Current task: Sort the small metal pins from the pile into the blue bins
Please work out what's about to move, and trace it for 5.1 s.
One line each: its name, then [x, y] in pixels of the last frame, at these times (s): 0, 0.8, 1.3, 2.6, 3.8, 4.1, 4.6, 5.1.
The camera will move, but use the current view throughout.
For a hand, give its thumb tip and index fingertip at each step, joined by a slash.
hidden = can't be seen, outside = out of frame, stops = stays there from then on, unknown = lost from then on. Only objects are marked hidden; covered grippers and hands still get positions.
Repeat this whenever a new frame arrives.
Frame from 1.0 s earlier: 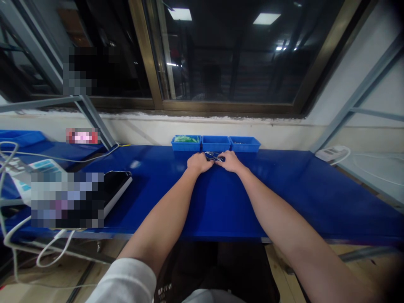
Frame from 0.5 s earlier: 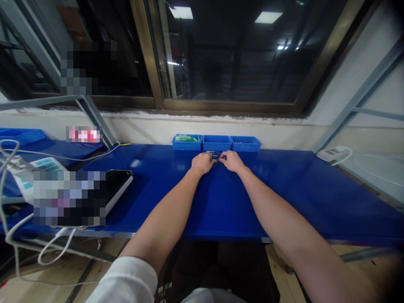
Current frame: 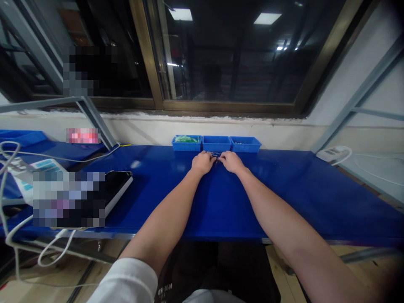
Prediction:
left hand: [215, 158]/[211, 159] [214, 156]/[215, 155] [217, 159]/[217, 156] [218, 162]/[212, 155] [215, 153]/[214, 159] [213, 153]/[214, 155] [213, 154]/[214, 154] [206, 155]/[208, 151]

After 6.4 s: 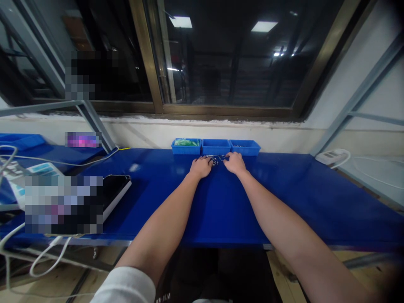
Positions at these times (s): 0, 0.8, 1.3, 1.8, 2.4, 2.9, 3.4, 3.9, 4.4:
left hand: [212, 161]/[212, 160] [215, 158]/[216, 161] [212, 155]/[214, 158] [205, 155]/[208, 156] [215, 163]/[211, 158] [220, 168]/[214, 159] [218, 161]/[214, 154] [213, 158]/[216, 157] [210, 158]/[212, 153]
right hand: [225, 160]/[225, 158] [218, 159]/[217, 161] [219, 156]/[220, 158] [222, 154]/[220, 143] [222, 161]/[219, 157] [221, 161]/[222, 160] [219, 158]/[217, 162] [217, 157]/[219, 157] [226, 152]/[225, 156]

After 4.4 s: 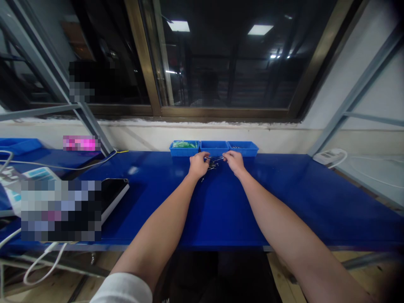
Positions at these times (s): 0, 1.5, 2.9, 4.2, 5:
left hand: [208, 160]/[210, 155] [219, 169]/[213, 161] [202, 158]/[204, 155] [206, 161]/[207, 160] [206, 161]/[207, 160]
right hand: [224, 154]/[223, 157] [225, 162]/[223, 162] [221, 163]/[218, 148] [222, 164]/[220, 162] [217, 158]/[215, 152]

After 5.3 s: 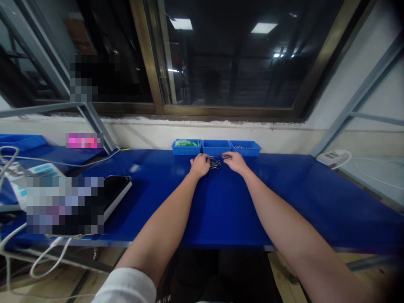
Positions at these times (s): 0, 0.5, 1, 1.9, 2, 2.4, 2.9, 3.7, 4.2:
left hand: [208, 160]/[210, 159] [220, 167]/[212, 158] [221, 167]/[214, 157] [218, 161]/[218, 162] [217, 160]/[217, 163] [217, 158]/[218, 158] [213, 160]/[213, 157] [224, 172]/[215, 160] [224, 172]/[216, 160]
right hand: [225, 161]/[221, 154] [222, 163]/[220, 154] [224, 162]/[220, 161] [221, 158]/[223, 158] [220, 157]/[223, 158] [228, 153]/[229, 158] unknown

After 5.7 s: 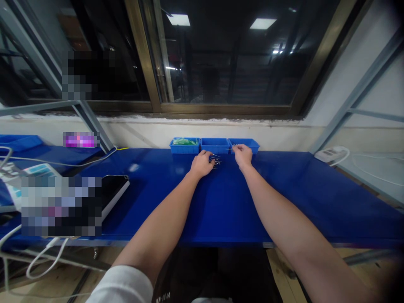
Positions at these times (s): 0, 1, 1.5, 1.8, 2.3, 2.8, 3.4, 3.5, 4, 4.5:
small metal pin: hidden hidden [219, 156] [219, 156] [218, 156] [223, 154] [231, 148] hidden hidden hidden
left hand: [214, 160]/[213, 155] [222, 167]/[214, 158] [219, 162]/[213, 153] [216, 158]/[216, 158] [214, 158]/[214, 158] [216, 160]/[211, 154] [214, 158]/[206, 154] [214, 159]/[206, 154] [220, 167]/[212, 157] unknown

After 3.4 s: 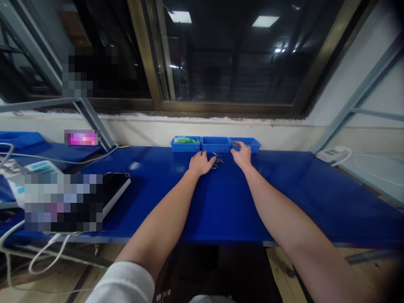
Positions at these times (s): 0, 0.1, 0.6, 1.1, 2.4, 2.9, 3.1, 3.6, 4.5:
small metal pin: hidden hidden hidden [218, 157] [217, 154] [227, 151] [236, 146] hidden hidden
left hand: [215, 157]/[207, 153] [215, 158]/[207, 152] [221, 166]/[213, 156] unknown
right hand: [233, 150]/[234, 142] [233, 150]/[237, 141] [221, 157]/[222, 152] [220, 160]/[217, 161] [221, 153]/[219, 153] [232, 148]/[230, 148] [238, 147]/[237, 144] [225, 158]/[224, 157] [217, 154]/[218, 154]

